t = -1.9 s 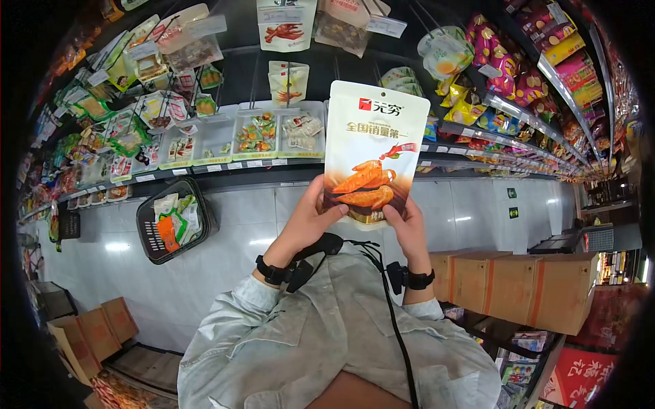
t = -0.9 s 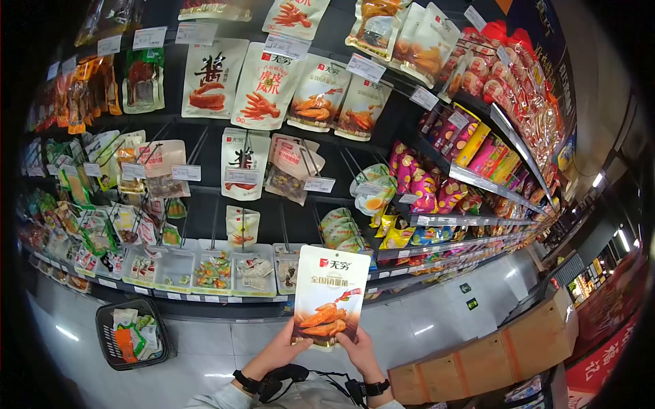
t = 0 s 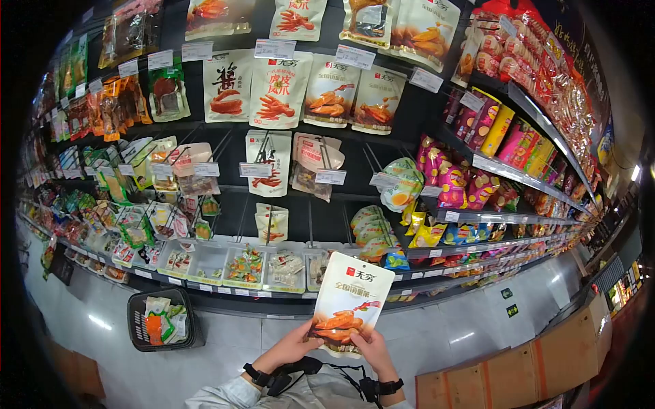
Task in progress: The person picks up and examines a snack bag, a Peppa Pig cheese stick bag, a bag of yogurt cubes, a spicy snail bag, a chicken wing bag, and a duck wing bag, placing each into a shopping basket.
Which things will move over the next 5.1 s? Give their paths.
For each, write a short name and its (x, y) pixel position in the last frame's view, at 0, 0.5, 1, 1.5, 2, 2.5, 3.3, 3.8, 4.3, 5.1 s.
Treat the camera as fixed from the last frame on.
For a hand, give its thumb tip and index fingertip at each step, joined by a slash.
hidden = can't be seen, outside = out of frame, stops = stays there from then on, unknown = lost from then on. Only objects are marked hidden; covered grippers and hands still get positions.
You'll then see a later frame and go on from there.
white chicken wing bag with orange picture: (350, 304) (357, 314) (365, 299) (356, 220) (347, 115) (357, 101) (359, 99) (358, 98) (356, 97) (337, 109)
left hand: (324, 342)/(326, 320) (337, 352)/(336, 335) (348, 328)/(348, 317) (329, 251)/(329, 243) (315, 152)/(312, 140) (324, 136)/(320, 125) (323, 136)/(320, 128) (325, 134)/(323, 126) (326, 130)/(323, 126) (303, 166)/(290, 153)
right hand: (352, 334)/(350, 325) (362, 341)/(358, 335) (369, 324)/(368, 320) (357, 257)/(358, 247) (359, 149)/(363, 137) (362, 132)/(366, 123) (365, 132)/(368, 122) (367, 129)/(371, 119) (363, 127)/(369, 118) (368, 184)/(366, 179)

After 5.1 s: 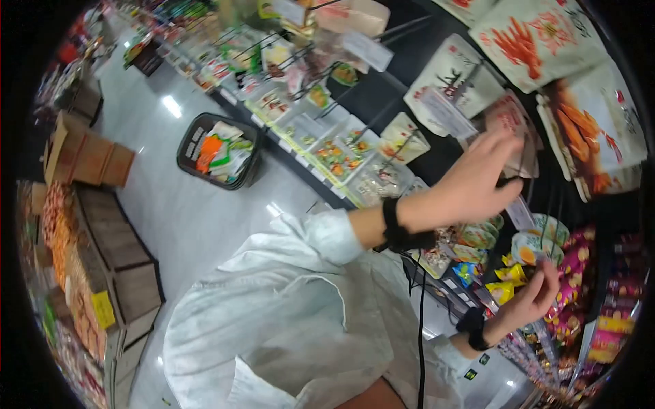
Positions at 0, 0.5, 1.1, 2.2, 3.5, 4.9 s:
orange snack bag: (209, 153) (209, 153) (209, 153) (209, 153) (209, 152) (87, 142)
left hand: (514, 184)/(514, 144) (347, 214)/(352, 215) (281, 289)/(286, 289) (140, 194)/(144, 193) (138, 143)/(141, 145) (78, 147)/(85, 143)
right hand: (537, 273)/(541, 265) (407, 320)/(404, 320) (357, 334)/(354, 335) (272, 255)/(273, 255) (201, 165)/(203, 168) (86, 155)/(92, 144)

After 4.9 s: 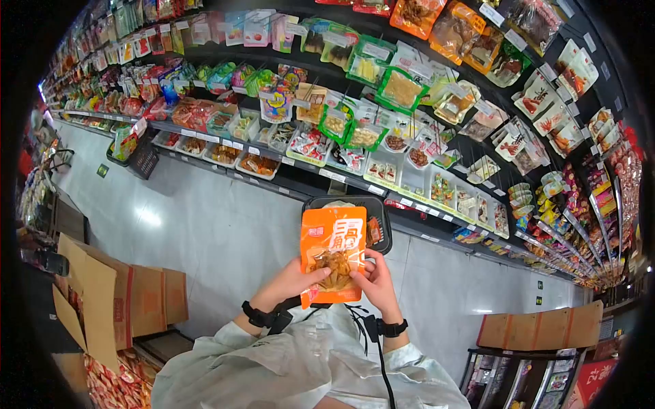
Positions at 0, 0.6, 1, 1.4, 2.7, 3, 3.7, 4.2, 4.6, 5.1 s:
orange snack bag: (333, 256) (237, 185) (303, 114) (392, 43) (421, 15) (419, 12) (411, 7) (397, 10) hidden hidden
left hand: (328, 269)/(333, 258) (233, 216)/(236, 204) (280, 148)/(285, 143) (302, 132)/(306, 133) (315, 90)/(320, 93) (336, 55)/(347, 52) (397, 22)/(400, 16) (330, 40)/(342, 39) (255, 105)/(259, 109) (258, 139)/(260, 143)
right hand: (353, 272)/(361, 251) (270, 204)/(279, 193) (316, 136)/(329, 116) (390, 55)/(409, 50) (427, 24)/(441, 20) (424, 22)/(438, 16) (424, 21)/(435, 16) (408, 43)/(413, 41) (339, 211)/(341, 212) (299, 259)/(303, 259)

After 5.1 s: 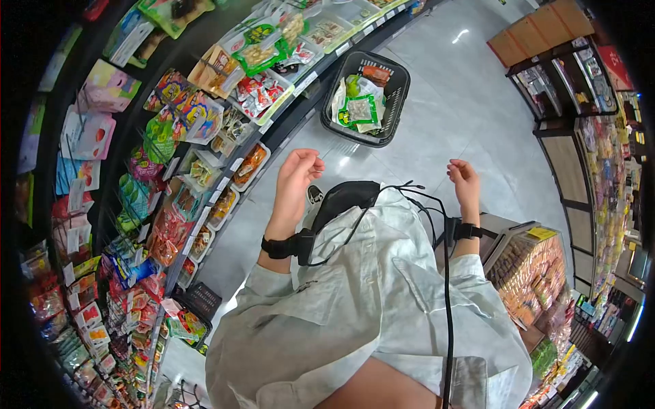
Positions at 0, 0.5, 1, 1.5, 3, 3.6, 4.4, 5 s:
green and white snack bag: (360, 110) (360, 110) (360, 110) (360, 110) (366, 96) (384, 134) (307, 141) (297, 97)
left hand: (310, 155)/(316, 154) (466, 163)/(465, 164) (399, 99)/(401, 100) (351, 100)/(352, 103) (369, 57)/(378, 57) (437, 142)/(417, 127) (289, 164)/(290, 157) (266, 99)/(271, 99)
right hand: (453, 166)/(451, 162) (491, 203)/(489, 200) (467, 138)/(464, 136) (416, 100)/(413, 101) (422, 91)/(413, 82) (446, 109)/(434, 99) (326, 120)/(319, 116) (297, 70)/(295, 71)

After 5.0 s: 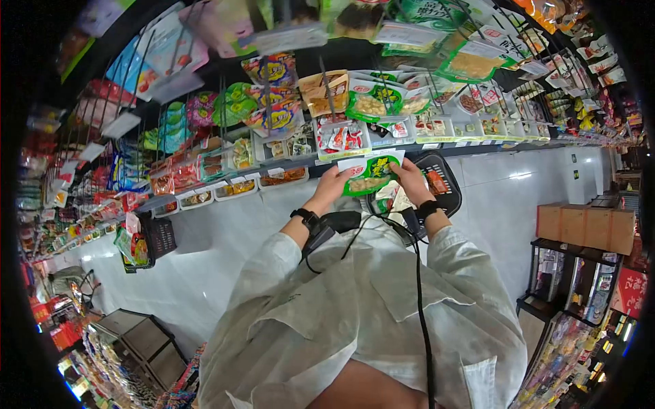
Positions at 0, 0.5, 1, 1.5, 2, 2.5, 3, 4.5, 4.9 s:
green and white snack bag: (369, 174) (380, 134) (376, 123) (375, 118) (372, 103) (381, 105) stops
left hand: (350, 170)/(352, 170) (364, 130)/(357, 139) (360, 124)/(354, 129) (368, 120)/(357, 124) (367, 128)/(364, 129) (365, 147)/(363, 150) (348, 211)/(349, 213) (444, 250)/(441, 252) (422, 186)/(420, 188)
right hand: (391, 164)/(388, 161) (402, 121)/(400, 117) (401, 108)/(399, 107) (396, 108)/(394, 113) (387, 99)/(377, 99) (408, 128)/(396, 129) (422, 255)/(419, 253) (443, 311)/(441, 310) (447, 319)/(444, 320)

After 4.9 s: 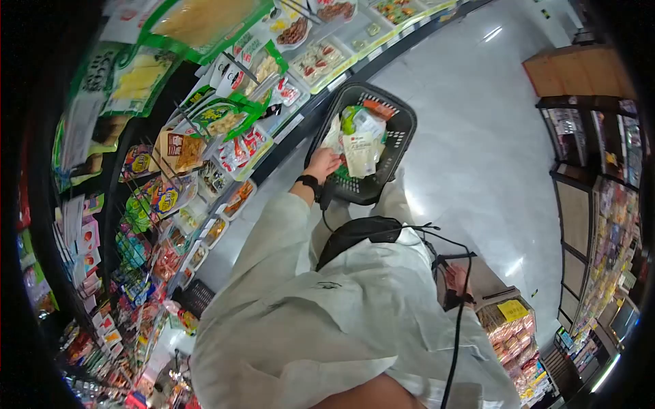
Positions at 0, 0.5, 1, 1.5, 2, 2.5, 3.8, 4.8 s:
white duck wing bag with black character: (332, 136) (333, 138) (339, 142) (416, 130) (531, 144) (516, 223) (557, 118) hidden
left hand: (333, 148)/(335, 149) (331, 138)/(328, 137) (343, 145)/(339, 145) (426, 181)/(431, 173) (350, 237)/(354, 225) (463, 294)/(464, 276) (575, 147)/(569, 133) unknown
right hand: (454, 264)/(450, 267) (480, 265)/(477, 264) (465, 236)/(465, 236) (417, 151)/(425, 126) (532, 196)/(531, 177) (526, 281)/(529, 265) (580, 159)/(579, 146) unknown

